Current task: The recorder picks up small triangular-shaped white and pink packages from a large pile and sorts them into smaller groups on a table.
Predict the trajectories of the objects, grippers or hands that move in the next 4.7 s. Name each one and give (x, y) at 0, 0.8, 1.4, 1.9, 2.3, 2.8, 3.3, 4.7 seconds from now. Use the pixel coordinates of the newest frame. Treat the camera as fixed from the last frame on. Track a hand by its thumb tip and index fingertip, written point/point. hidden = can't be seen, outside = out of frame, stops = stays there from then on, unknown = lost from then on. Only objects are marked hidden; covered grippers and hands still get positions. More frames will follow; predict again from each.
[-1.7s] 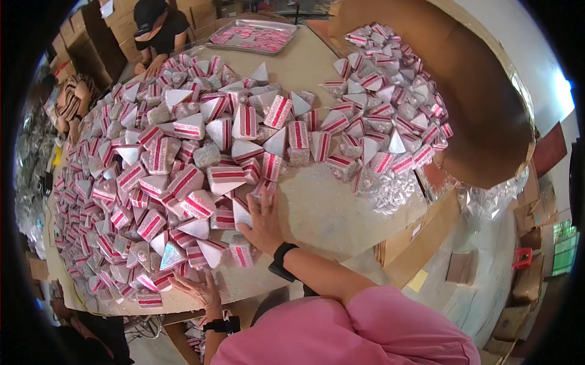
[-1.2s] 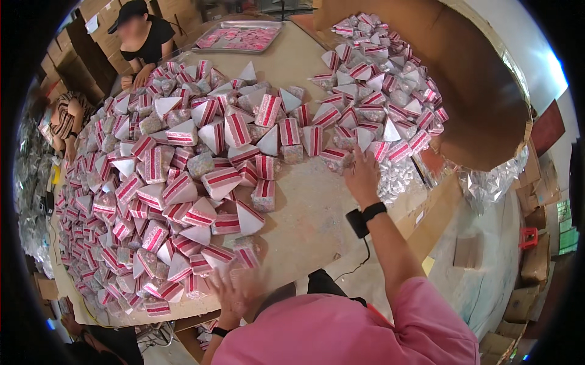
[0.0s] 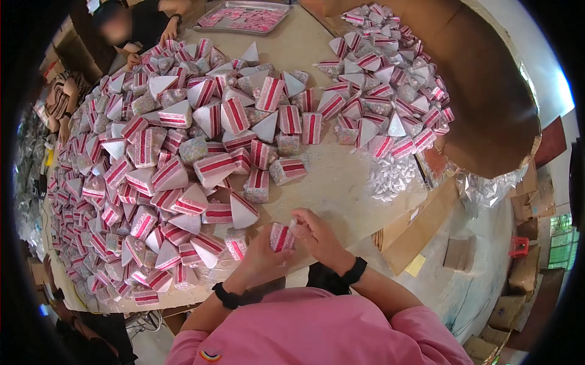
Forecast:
white and pink triangular package: (282, 237) (365, 207) (381, 178) (373, 208) (259, 186) hidden hidden hidden
white and pink triangular package: (367, 132) (367, 132) (367, 132) (367, 132) (367, 132) (367, 132) (366, 135) (357, 183)
left hand: (295, 251)/(284, 234) (351, 204)/(349, 207) (369, 199)/(355, 162) (380, 215)/(373, 191) (267, 190)/(263, 184) (224, 166)/(223, 160) (338, 201)/(334, 192) (340, 177)/(341, 174)
right hand: (296, 227)/(293, 214) (392, 161)/(387, 162) (385, 168)/(391, 167) (381, 195)/(380, 191) (387, 162)/(386, 166) (399, 162)/(396, 166) (358, 134)/(369, 123) (369, 187)/(368, 199)

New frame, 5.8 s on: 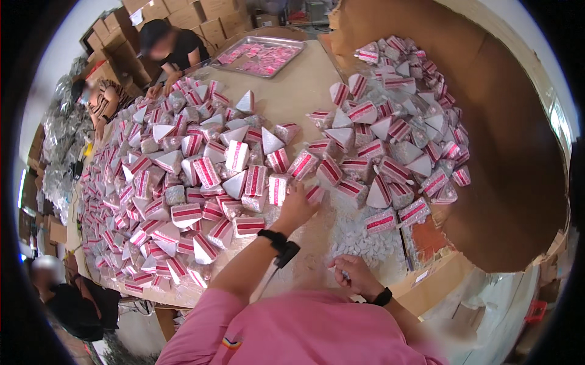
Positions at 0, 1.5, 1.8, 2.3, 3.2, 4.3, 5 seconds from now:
white and pink triangular package: (329, 171) (329, 171) (333, 168) (319, 230) (319, 275) (282, 273) hidden
white and pink triangular package: (351, 192) (351, 192) (351, 192) (351, 192) (351, 192) (325, 203) (295, 256)
left hand: (317, 204)/(304, 185) (271, 183)/(262, 160) (332, 178)/(320, 159) (308, 240)/(308, 229) (324, 287)/(327, 269) (295, 241)/(297, 232) (298, 267)/(297, 236)
right hand: (339, 262)/(333, 268) (324, 264)/(320, 265) (335, 260)/(329, 263) (325, 238)/(329, 240) (324, 285)/(326, 282) (337, 218)/(341, 207) (307, 250)/(316, 258)

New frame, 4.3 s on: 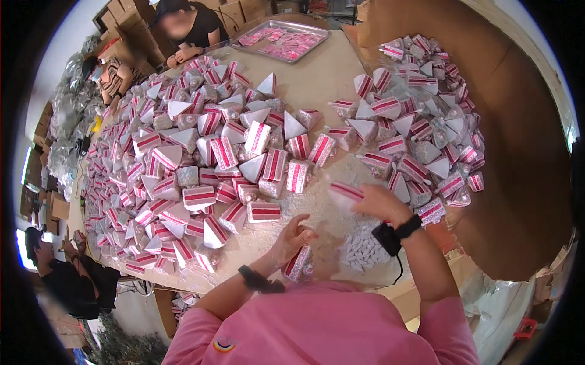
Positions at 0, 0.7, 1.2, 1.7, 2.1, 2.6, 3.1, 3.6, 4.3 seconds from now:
white and pink triangular package: (347, 193) (316, 247) (303, 252) (111, 129) hidden hidden hidden hidden hidden
white and pink triangular package: (397, 219) (397, 219) (397, 219) (397, 219) (397, 219) (393, 220) (353, 234) (339, 257) (180, 177)
left hand: (312, 231)/(313, 221) (312, 257)/(315, 225) (321, 258)/(314, 225) (134, 142)/(119, 139) (327, 226)/(326, 215) (324, 245)/(327, 233) (359, 251)/(352, 221) (335, 269)/(339, 241) (179, 183)/(184, 175)
right hand: (356, 210)/(360, 200) (326, 241)/(333, 250) (341, 244)/(339, 253) (354, 250)/(349, 259) (368, 250)/(367, 250) (405, 223)/(401, 208) (352, 250)/(359, 225) (354, 247)/(355, 261) (364, 247)/(361, 249)

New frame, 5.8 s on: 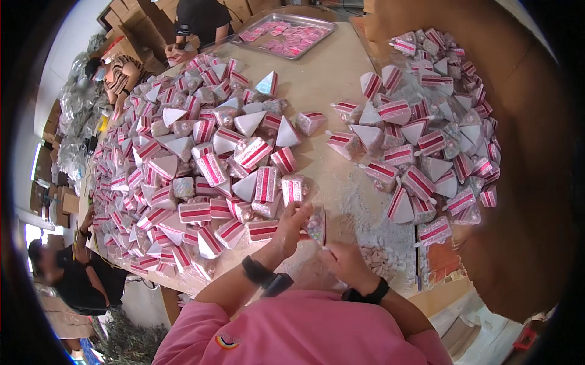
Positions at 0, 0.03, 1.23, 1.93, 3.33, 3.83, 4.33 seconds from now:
white and pink triangular package: (315, 226) (315, 228) (227, 209) hidden hidden hidden hidden
white and pink triangular package: (345, 144) (345, 144) (345, 144) (351, 148) (304, 243) hidden hidden
white and pink triangular package: (368, 137) (368, 137) (368, 137) (368, 137) (368, 137) (368, 137) (366, 149)
left hand: (314, 206)/(310, 208) (310, 208)/(310, 212) (205, 199)/(220, 196) (350, 161)/(349, 133) (293, 224)/(301, 225) (244, 146)/(243, 134) (358, 165)/(364, 146)
right hand: (323, 251)/(329, 249) (320, 256)/(326, 254) (318, 266)/(316, 270) (347, 262)/(342, 265) (306, 284)/(310, 282) (332, 267)/(329, 272) (344, 270)/(341, 274)

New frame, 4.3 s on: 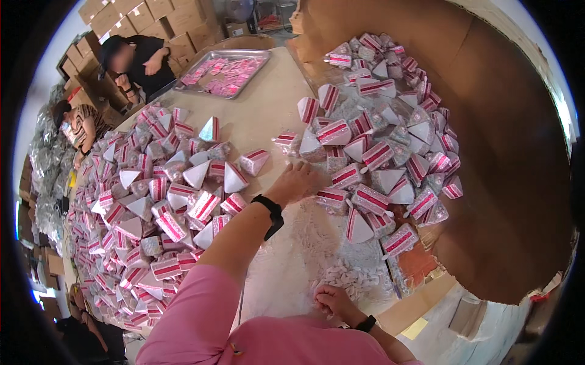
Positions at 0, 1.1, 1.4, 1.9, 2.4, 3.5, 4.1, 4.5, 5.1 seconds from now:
white and pink triangular package: (315, 176) (298, 200) (291, 209) (296, 257) (287, 281) (268, 243) (283, 257) (256, 266) (87, 207)
white and pink triangular package: (331, 200) (335, 202) (271, 250) (277, 296) (266, 310) (282, 280) (288, 289) (280, 288) (103, 203)
left hand: (311, 193)/(313, 173) (329, 210)/(328, 194) (266, 205)/(286, 211) (271, 261)/(288, 254) (276, 275)/(293, 277) (254, 243)/(278, 242) (277, 265)/(270, 244) (244, 263)/(269, 260) (76, 226)/(97, 219)
right hand: (318, 296)/(316, 300) (317, 292)/(316, 296) (323, 282)/(320, 284) (313, 270)/(314, 278) (308, 282)/(319, 280) (298, 297)/(296, 302) (303, 292)/(306, 299) (302, 290)/(303, 297) (313, 293)/(313, 299)

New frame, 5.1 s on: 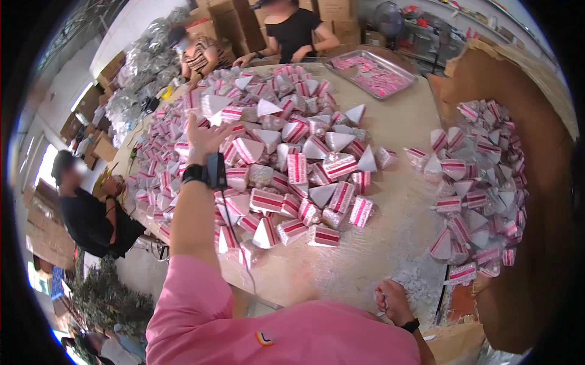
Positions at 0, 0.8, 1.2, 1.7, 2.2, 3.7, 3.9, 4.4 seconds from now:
white and pink triangular package: (441, 245) (442, 242) (428, 259) (380, 293) (233, 129) hidden hidden hidden
white and pink triangular package: (463, 273) (463, 273) (463, 273) (463, 273) (463, 273) (440, 289) (400, 267) (382, 283)
left hand: (192, 115)/(213, 125) (438, 254)/(432, 233) (414, 270)/(421, 247) (367, 301)/(385, 281) (230, 141)/(225, 138) (371, 277)/(375, 264) (399, 281)/(399, 261) (381, 279)/(386, 263)
right hand: (383, 284)/(379, 290) (396, 307)/(388, 315) (420, 291)/(410, 296) (396, 288)/(391, 301) (406, 291)/(401, 295) (444, 293)/(450, 282) (406, 280)/(404, 271) (399, 274)/(398, 276)

